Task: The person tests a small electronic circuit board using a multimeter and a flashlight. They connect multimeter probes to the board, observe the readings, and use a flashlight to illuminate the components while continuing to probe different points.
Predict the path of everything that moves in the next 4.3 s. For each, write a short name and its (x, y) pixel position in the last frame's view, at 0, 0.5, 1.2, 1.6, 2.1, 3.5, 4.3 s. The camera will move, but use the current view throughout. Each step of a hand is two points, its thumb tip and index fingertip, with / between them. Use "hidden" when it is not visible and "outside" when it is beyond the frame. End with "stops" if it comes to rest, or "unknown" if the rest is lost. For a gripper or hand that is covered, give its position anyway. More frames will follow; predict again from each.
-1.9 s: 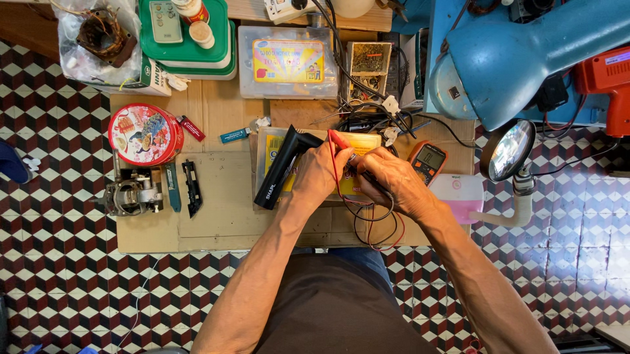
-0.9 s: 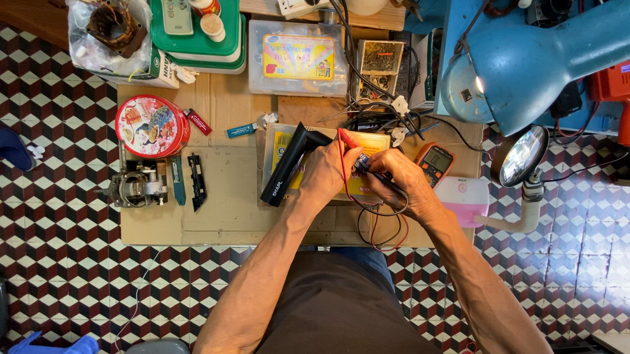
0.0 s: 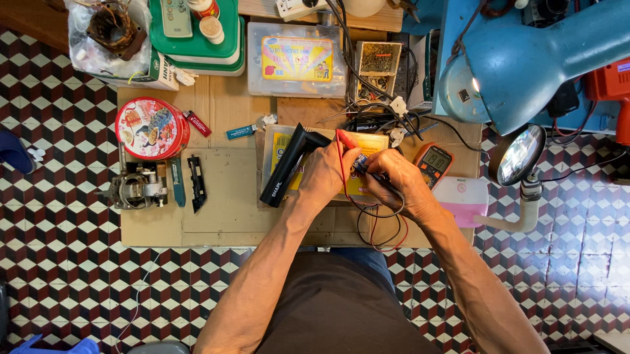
black multimeter probe: (382, 181) (383, 180) (376, 196) (367, 199) stops

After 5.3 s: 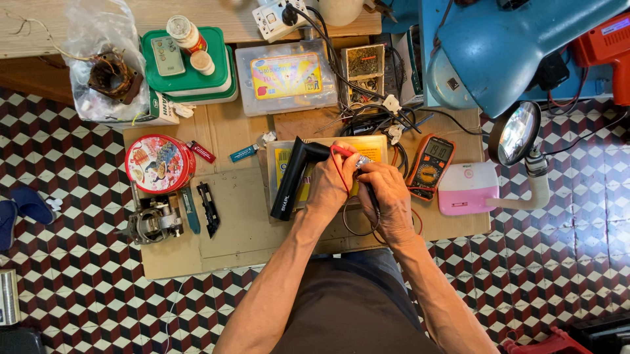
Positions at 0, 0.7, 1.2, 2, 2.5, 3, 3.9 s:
black multimeter probe: (372, 196) (379, 189) (388, 181) (388, 178) (389, 177) stops
right hand: (360, 185)/(362, 178) (367, 180)/(369, 169) (371, 172)/(375, 167) (371, 170)/(373, 167) (370, 170)/(374, 167) (370, 171)/(372, 163) (372, 171)/(369, 161)

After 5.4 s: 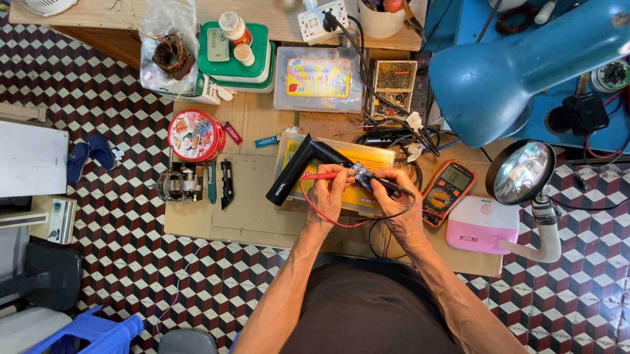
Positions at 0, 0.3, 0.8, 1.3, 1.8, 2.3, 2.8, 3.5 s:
red multimeter probe: (327, 175) (325, 176) (328, 176) (328, 176) (327, 177) (315, 193) (299, 241) (261, 220)
black multimeter probe: (390, 185) (390, 182) (389, 181) (388, 180) (387, 181) (396, 200) (326, 251) (320, 227)
left hand: (342, 173)/(344, 171) (343, 172)/(344, 171) (346, 174)/(345, 171) (346, 174)/(345, 170) (345, 174)/(345, 171) (329, 190)/(331, 184) (311, 236)/(318, 235) (260, 224)/(260, 208)
right hand: (373, 184)/(377, 176) (374, 181)/(378, 174) (373, 180)/(377, 174) (373, 180)/(376, 174) (371, 180)/(375, 174) (380, 197)/(380, 187) (325, 258)/(318, 247) (322, 247)/(316, 232)

